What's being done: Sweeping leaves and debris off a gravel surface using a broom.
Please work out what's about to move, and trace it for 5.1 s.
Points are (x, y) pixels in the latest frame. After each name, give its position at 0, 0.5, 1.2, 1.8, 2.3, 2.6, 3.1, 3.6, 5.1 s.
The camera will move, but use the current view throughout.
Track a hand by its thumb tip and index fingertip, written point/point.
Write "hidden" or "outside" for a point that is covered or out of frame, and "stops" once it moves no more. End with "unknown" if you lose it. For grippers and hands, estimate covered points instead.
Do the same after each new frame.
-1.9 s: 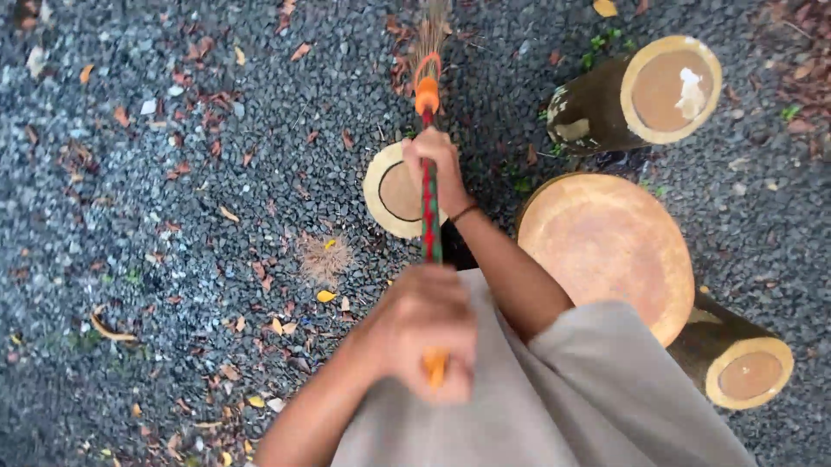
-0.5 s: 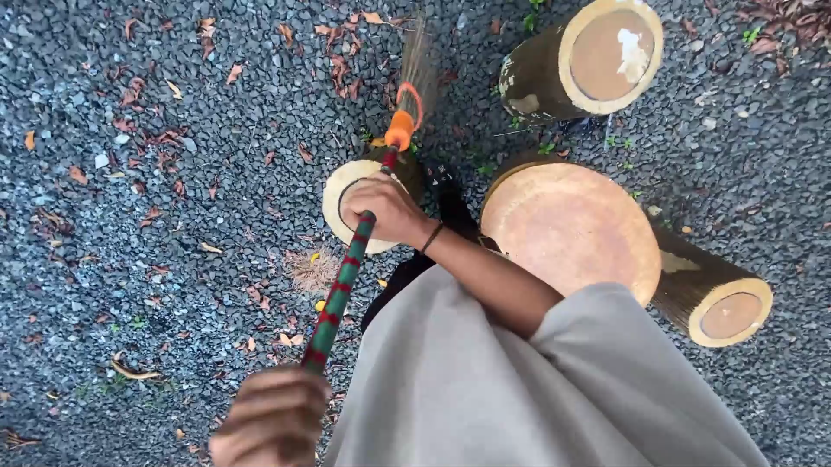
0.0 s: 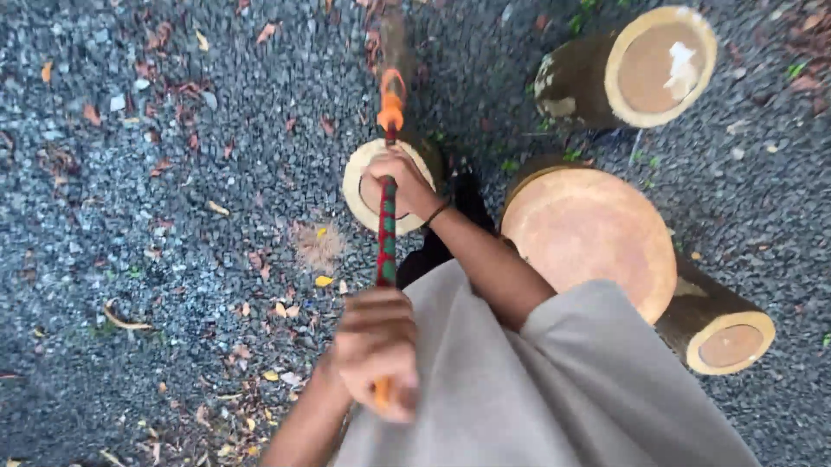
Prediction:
stick broom with red-green handle and orange collar: (388, 201) (377, 233) outside outside outside outside outside outside outside
left hand: (401, 387)/(385, 384) (392, 373)/(383, 373) outside outside outside outside outside outside unknown
right hand: (371, 181)/(388, 195) (375, 203)/(383, 212) (461, 36)/(486, 45) outside/(437, 0) outside outside outside outside outside

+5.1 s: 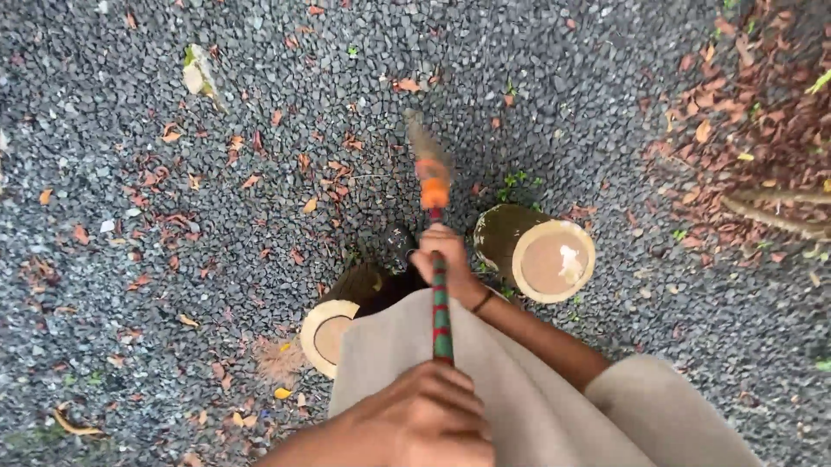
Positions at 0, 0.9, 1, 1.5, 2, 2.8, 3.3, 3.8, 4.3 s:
stick broom with red-green handle and orange collar: (439, 266) (396, 80) (404, 44) (286, 40) (319, 85) (134, 342) (162, 361) (179, 329) (117, 356)
left hand: (488, 461)/(471, 456) (361, 171)/(355, 196) (367, 102)/(360, 137) outside (238, 130)/(280, 167) (24, 457)/outside (188, 363)/(190, 384) (86, 437)/(117, 449) (65, 405)/(100, 420)
right hand: (415, 249)/(438, 262) (405, 99)/(419, 109) (414, 71)/(427, 79) (288, 114)/(315, 99) (351, 108)/(373, 103) (193, 348)/(215, 328) (190, 362)/(211, 354) (237, 306)/(250, 300) (172, 357)/(184, 345)

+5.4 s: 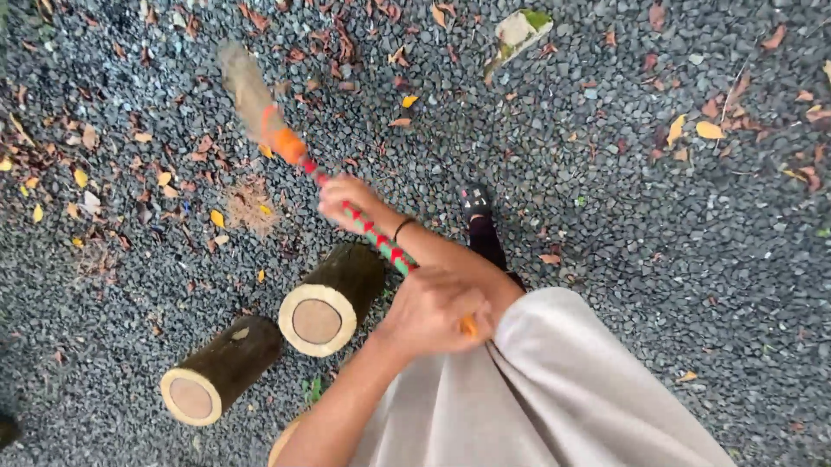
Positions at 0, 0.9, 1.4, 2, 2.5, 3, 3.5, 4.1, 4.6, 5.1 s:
stick broom with red-green handle and orange collar: (351, 210) (433, 229) (509, 247) (566, 120) (648, 121) outside (698, 274) outside outside outside
left hand: (482, 304)/(462, 317) (497, 339)/(474, 343) (491, 460)/(454, 429) (751, 197)/(701, 214) outside/(780, 211) outside outside outside outside outside
right hand: (321, 202)/(343, 214) (406, 206)/(434, 220) (484, 219)/(512, 241) (498, 135)/(519, 145) (566, 152)/(595, 152) (758, 142)/(782, 159) (616, 252)/(626, 263) (734, 290)/(757, 308) outside outside

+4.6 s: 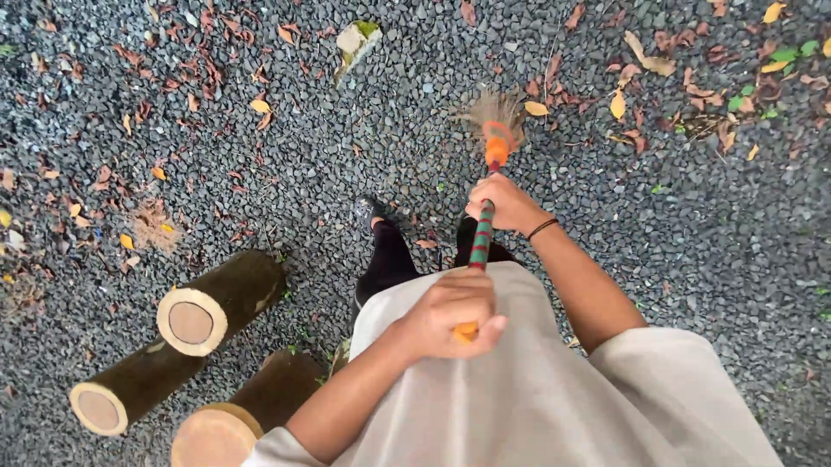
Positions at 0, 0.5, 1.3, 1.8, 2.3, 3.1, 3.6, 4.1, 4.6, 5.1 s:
stick broom with red-green handle and orange collar: (487, 213) (530, 251) (703, 216) (652, 265) (721, 201) outside outside outside (814, 318) outside
left hand: (503, 313)/(473, 329) (653, 427)/(583, 414) (761, 435)/(687, 410) (749, 358)/(719, 342) outside/(818, 193) outside outside outside outside outside
right hand: (470, 201)/(494, 210) (475, 239)/(499, 243) (615, 190)/(634, 214) (580, 257)/(596, 277) (614, 227)/(618, 239) (767, 176)/(786, 179) (776, 208)/(777, 217) unknown

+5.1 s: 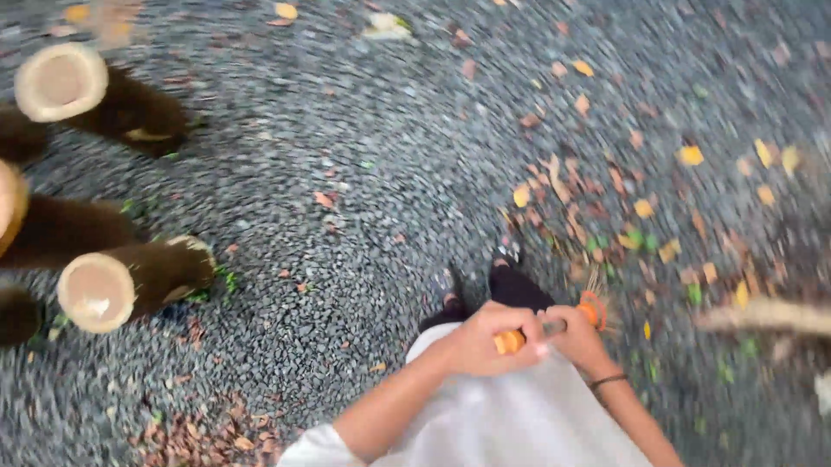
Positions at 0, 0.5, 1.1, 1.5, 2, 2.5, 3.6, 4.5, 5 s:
stick broom with red-green handle and orange collar: (558, 326) (637, 372) (717, 304) (689, 305) (783, 360) outside outside outside (807, 267)
left hand: (545, 349)/(529, 354) (625, 367)/(616, 372) outside outside/(788, 407) outside outside outside outside outside
right hand: (542, 338)/(540, 320) (612, 358)/(617, 376) (619, 273)/(623, 293) (601, 270)/(604, 289) (665, 312)/(663, 334) (709, 319)/(709, 332) outside outside (698, 244)/(709, 263)

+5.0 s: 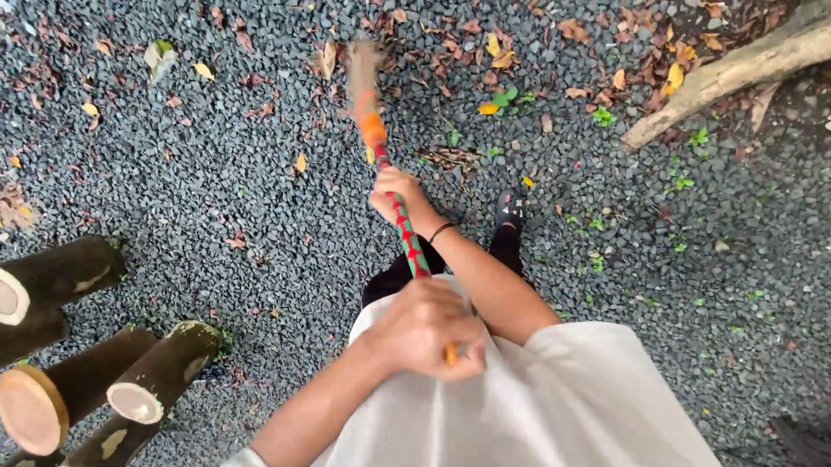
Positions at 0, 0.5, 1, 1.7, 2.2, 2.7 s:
stick broom with red-green handle and orange collar: (399, 205) (307, 229) (258, 241) (304, 205) (661, 113) (612, 22)
left hand: (480, 338)/(461, 348) (179, 326)/(179, 339) (125, 406)/(150, 400) (235, 416)/(203, 413) (653, 132)/(611, 151) outside
right hand: (372, 192)/(392, 205) (329, 220)/(342, 235) (283, 228)/(304, 244) (311, 194)/(330, 212) (631, 111)/(648, 139) (508, 70)/(521, 92)

